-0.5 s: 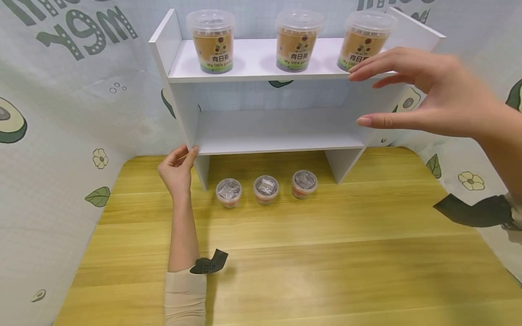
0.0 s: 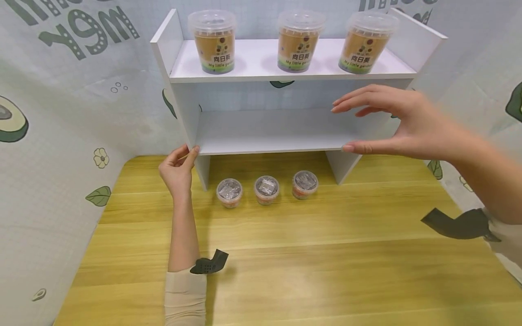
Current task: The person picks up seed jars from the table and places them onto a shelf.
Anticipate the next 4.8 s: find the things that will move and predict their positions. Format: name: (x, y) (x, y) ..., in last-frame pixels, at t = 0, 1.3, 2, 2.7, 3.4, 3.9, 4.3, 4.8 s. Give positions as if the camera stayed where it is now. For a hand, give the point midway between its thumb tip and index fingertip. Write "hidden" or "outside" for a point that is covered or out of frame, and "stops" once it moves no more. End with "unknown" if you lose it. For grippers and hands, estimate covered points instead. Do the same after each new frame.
right hand: (354, 132) (322, 173) (317, 182) (313, 177) (310, 179) (308, 183) stops

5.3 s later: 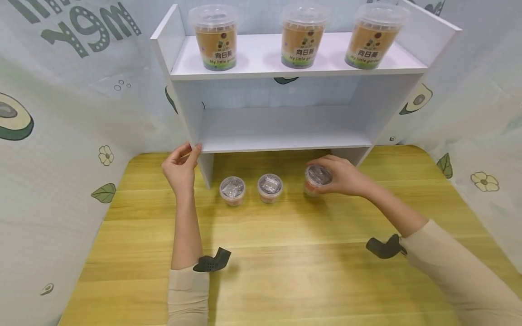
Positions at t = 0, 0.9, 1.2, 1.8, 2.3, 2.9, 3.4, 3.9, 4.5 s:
small seed jar with red label: (317, 179) (331, 166) (335, 161) (339, 143) (345, 134) (349, 124) stops
right hand: (322, 179) (335, 167) (338, 161) (344, 136) (353, 125) (354, 114) (352, 113) (353, 103) (348, 120)

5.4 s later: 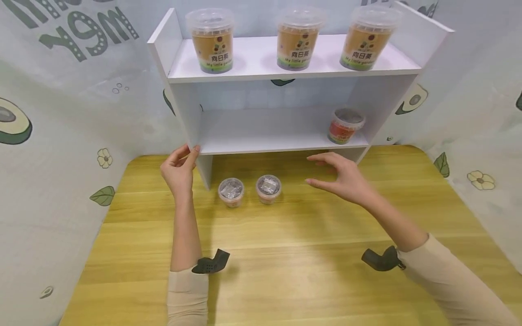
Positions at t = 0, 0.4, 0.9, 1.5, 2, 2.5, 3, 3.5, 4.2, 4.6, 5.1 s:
small seed jar with red label: (268, 189) (268, 189) (268, 189) (268, 189) (268, 189) (267, 189) (277, 191) (292, 178) (301, 160) (295, 138) (290, 123)
right hand: (319, 172) (309, 185) (296, 189) (279, 185) (274, 187) (273, 188) (281, 190) (298, 178) (306, 158) (303, 132) (295, 115)

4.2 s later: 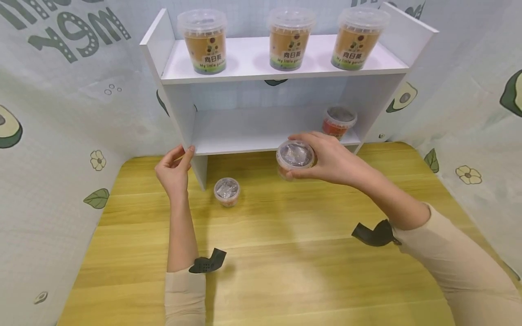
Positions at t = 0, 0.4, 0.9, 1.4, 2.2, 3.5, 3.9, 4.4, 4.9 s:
small seed jar with red label: (294, 158) (289, 137) (284, 123) stops
right hand: (300, 156) (296, 131) (288, 115) (287, 115) (290, 103) (278, 166) (273, 186) (272, 191) (271, 194)

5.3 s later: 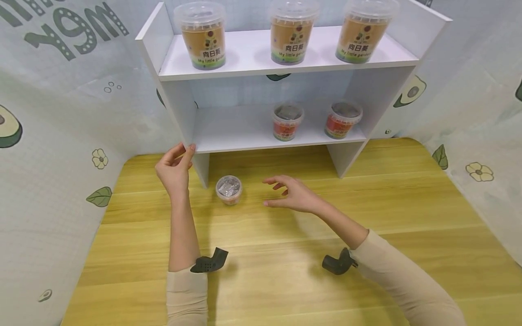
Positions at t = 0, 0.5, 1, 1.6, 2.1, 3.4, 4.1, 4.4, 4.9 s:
right hand: (273, 193) (264, 192) (246, 188) (232, 188) (224, 189) (227, 192) (229, 189) (225, 186) (223, 186)

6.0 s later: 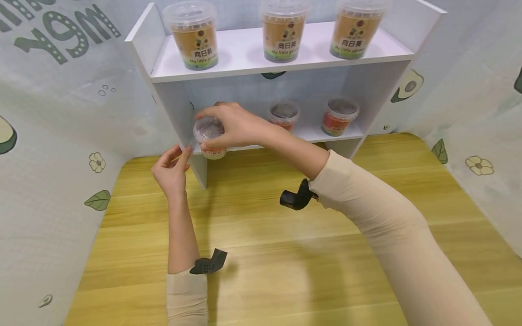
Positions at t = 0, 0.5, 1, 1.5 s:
right hand: (207, 132) (210, 122) (207, 124) (205, 120)

